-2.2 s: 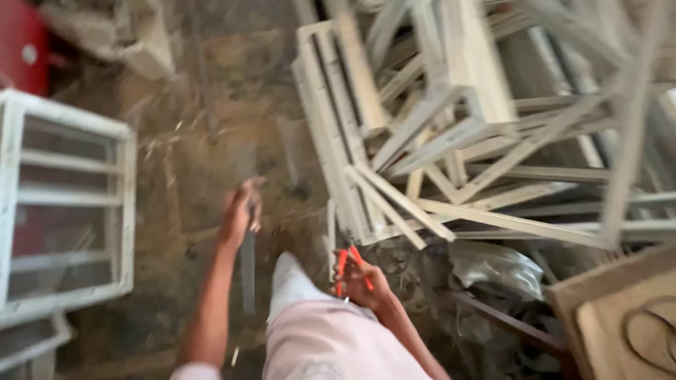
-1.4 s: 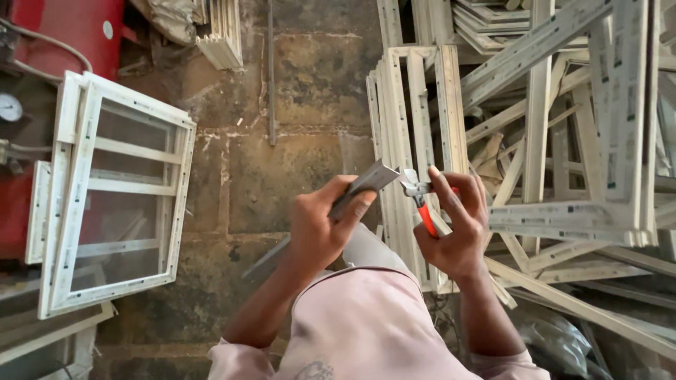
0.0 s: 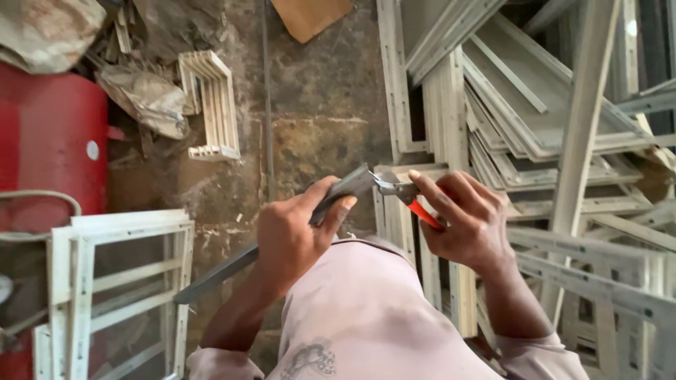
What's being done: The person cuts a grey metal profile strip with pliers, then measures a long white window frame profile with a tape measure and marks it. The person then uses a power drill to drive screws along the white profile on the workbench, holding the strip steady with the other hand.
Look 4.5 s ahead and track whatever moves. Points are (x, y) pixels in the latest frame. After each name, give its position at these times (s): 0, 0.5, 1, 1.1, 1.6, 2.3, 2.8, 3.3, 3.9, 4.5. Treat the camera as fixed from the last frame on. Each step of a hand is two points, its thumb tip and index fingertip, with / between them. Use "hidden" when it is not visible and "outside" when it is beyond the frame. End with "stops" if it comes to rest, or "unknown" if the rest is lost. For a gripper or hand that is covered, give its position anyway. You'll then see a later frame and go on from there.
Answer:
grey metal profile strip: (279, 236) (257, 66) outside outside outside outside outside outside outside outside
orange-handled pliers: (412, 198) (377, 47) outside outside outside outside outside outside outside outside
left hand: (354, 201)/(339, 180) (322, 35)/(312, 30) outside outside outside outside outside outside outside outside
right hand: (428, 201)/(414, 171) (397, 68)/(375, 11) outside outside outside outside outside outside outside outside

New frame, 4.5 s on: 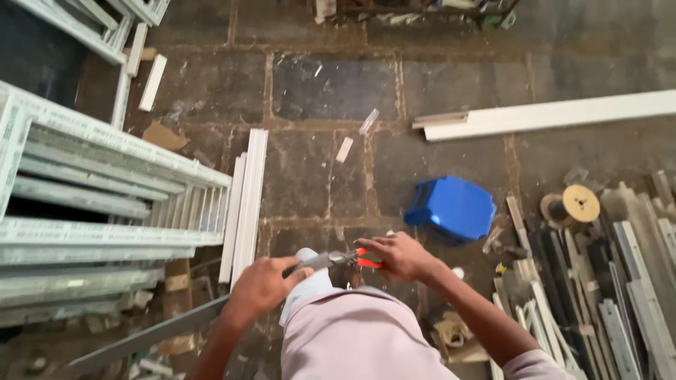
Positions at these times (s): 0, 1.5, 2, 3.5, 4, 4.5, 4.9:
grey metal profile strip: (217, 309) outside outside outside outside outside outside
orange-handled pliers: (358, 259) outside outside outside outside outside outside
left hand: (313, 271)/(303, 263) outside outside outside outside outside outside
right hand: (378, 265)/(359, 238) outside outside outside outside outside outside

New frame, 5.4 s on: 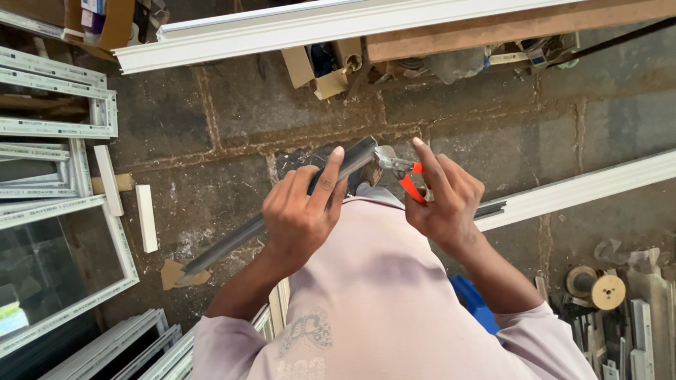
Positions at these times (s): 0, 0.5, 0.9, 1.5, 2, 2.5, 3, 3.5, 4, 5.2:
grey metal profile strip: (282, 209) (294, 131) (219, 134) (254, 173) (356, 147) (332, 138) (301, 165) (307, 180) (307, 187) (309, 198)
orange-handled pliers: (408, 175) (405, 153) (423, 146) (406, 150) (390, 135) (455, 96) (412, 133) (389, 124) (399, 136) (404, 148)
left hand: (343, 180)/(341, 149) (308, 126)/(302, 108) (90, 152)/(116, 119) (157, 187)/(168, 177) (321, 171)/(289, 153) (391, 138)/(383, 98) (349, 118)/(341, 120) (356, 129)/(336, 143) (360, 141)/(343, 148) (366, 151)/(343, 165)
right hand: (422, 181)/(420, 137) (397, 193)/(382, 153) (398, 164)/(408, 138) (361, 177)/(384, 139) (347, 147)/(376, 129) (439, 124)/(427, 71) (403, 167)/(411, 108) (391, 158)/(391, 91) (410, 163)/(405, 100) (416, 169)/(405, 123)

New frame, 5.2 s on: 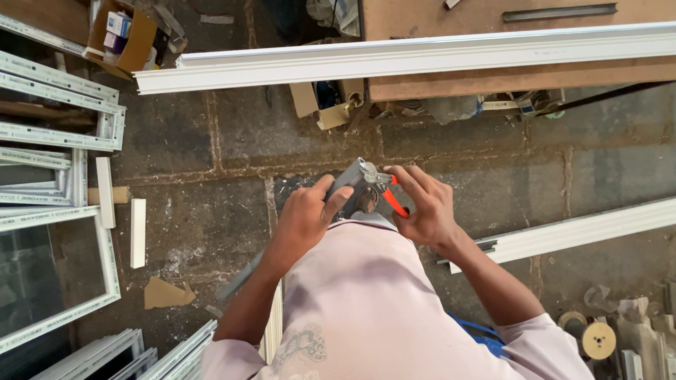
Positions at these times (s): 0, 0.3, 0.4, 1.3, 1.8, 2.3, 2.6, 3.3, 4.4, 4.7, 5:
grey metal profile strip: (296, 229) (299, 224) (299, 224) (310, 222) (318, 210) (296, 191) (333, 214) (278, 263) (292, 200) (252, 204) (245, 235)
orange-handled pliers: (388, 189) (388, 183) (388, 179) (385, 179) (377, 185) (423, 169) (383, 171) (356, 222) (363, 236) (384, 232) (383, 222)
left hand: (351, 190)/(330, 200) (351, 187)/(333, 198) (352, 186)/(333, 195) (347, 186)/(335, 199) (347, 188)/(335, 193) (327, 178)/(307, 187) (368, 215)/(359, 203) (327, 234)/(308, 253) (321, 221)/(318, 187) (337, 227)/(313, 185) (338, 205)/(313, 172)
right hand: (399, 208)/(389, 167) (401, 203)/(388, 159) (402, 197)/(390, 151) (399, 189)/(387, 161) (377, 213)/(366, 186) (425, 195)/(407, 162) (371, 197)/(365, 163) (358, 241)/(343, 230) (384, 279)/(330, 224) (386, 268)/(356, 206) (386, 235)/(386, 178)

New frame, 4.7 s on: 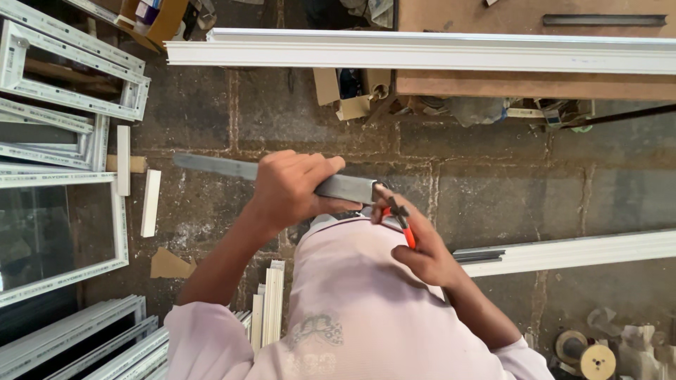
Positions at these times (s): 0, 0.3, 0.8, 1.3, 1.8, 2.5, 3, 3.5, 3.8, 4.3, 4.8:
grey metal profile strip: (277, 176) (268, 206) (279, 226) (281, 227) (285, 228) (287, 223) (286, 224) (291, 230) (288, 230) (288, 235) (287, 240)
orange-handled pliers: (402, 221) (403, 209) (411, 189) (411, 187) (412, 187) (409, 192) (411, 184) (415, 183) (415, 177) (410, 186) (404, 198)
left hand: (358, 209)/(338, 165) (362, 187)/(340, 152) (374, 187)/(345, 154) (377, 189)/(345, 155) (378, 190)/(346, 159) (373, 182)/(342, 155) (376, 186)/(344, 157) (378, 188)/(344, 163) (378, 184)/(345, 159) (379, 197)/(346, 172) (374, 209)/(343, 185)
right hand: (400, 256)/(377, 192) (404, 223)/(413, 166) (409, 205)/(427, 154) (411, 202)/(419, 156) (417, 205)/(414, 159) (417, 211)/(409, 162) (418, 200)/(410, 155) (423, 202)/(412, 154) (427, 194)/(417, 147) (422, 191)/(407, 157) (414, 211)/(400, 180)

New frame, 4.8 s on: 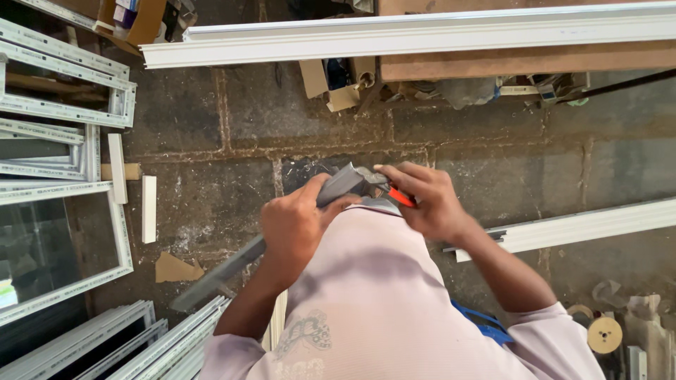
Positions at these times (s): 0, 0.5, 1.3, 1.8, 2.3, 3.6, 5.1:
grey metal profile strip: (271, 240) (268, 239) (268, 239) (276, 248) (290, 243) (335, 213) (291, 237)
orange-handled pliers: (390, 188) (394, 197) (406, 207) (402, 210) (408, 204) (380, 203) (411, 200)
left hand: (358, 202)/(326, 179) (360, 212)/(331, 182) (361, 210)/(330, 184) (364, 215)/(333, 192) (373, 220)/(345, 194) (364, 224)/(353, 214) (371, 201)/(356, 189)
right hand: (401, 200)/(383, 170) (407, 216)/(380, 169) (423, 223)/(400, 181) (416, 219)/(397, 187) (414, 224)/(392, 183) (371, 248)/(353, 191) (431, 210)/(415, 175)

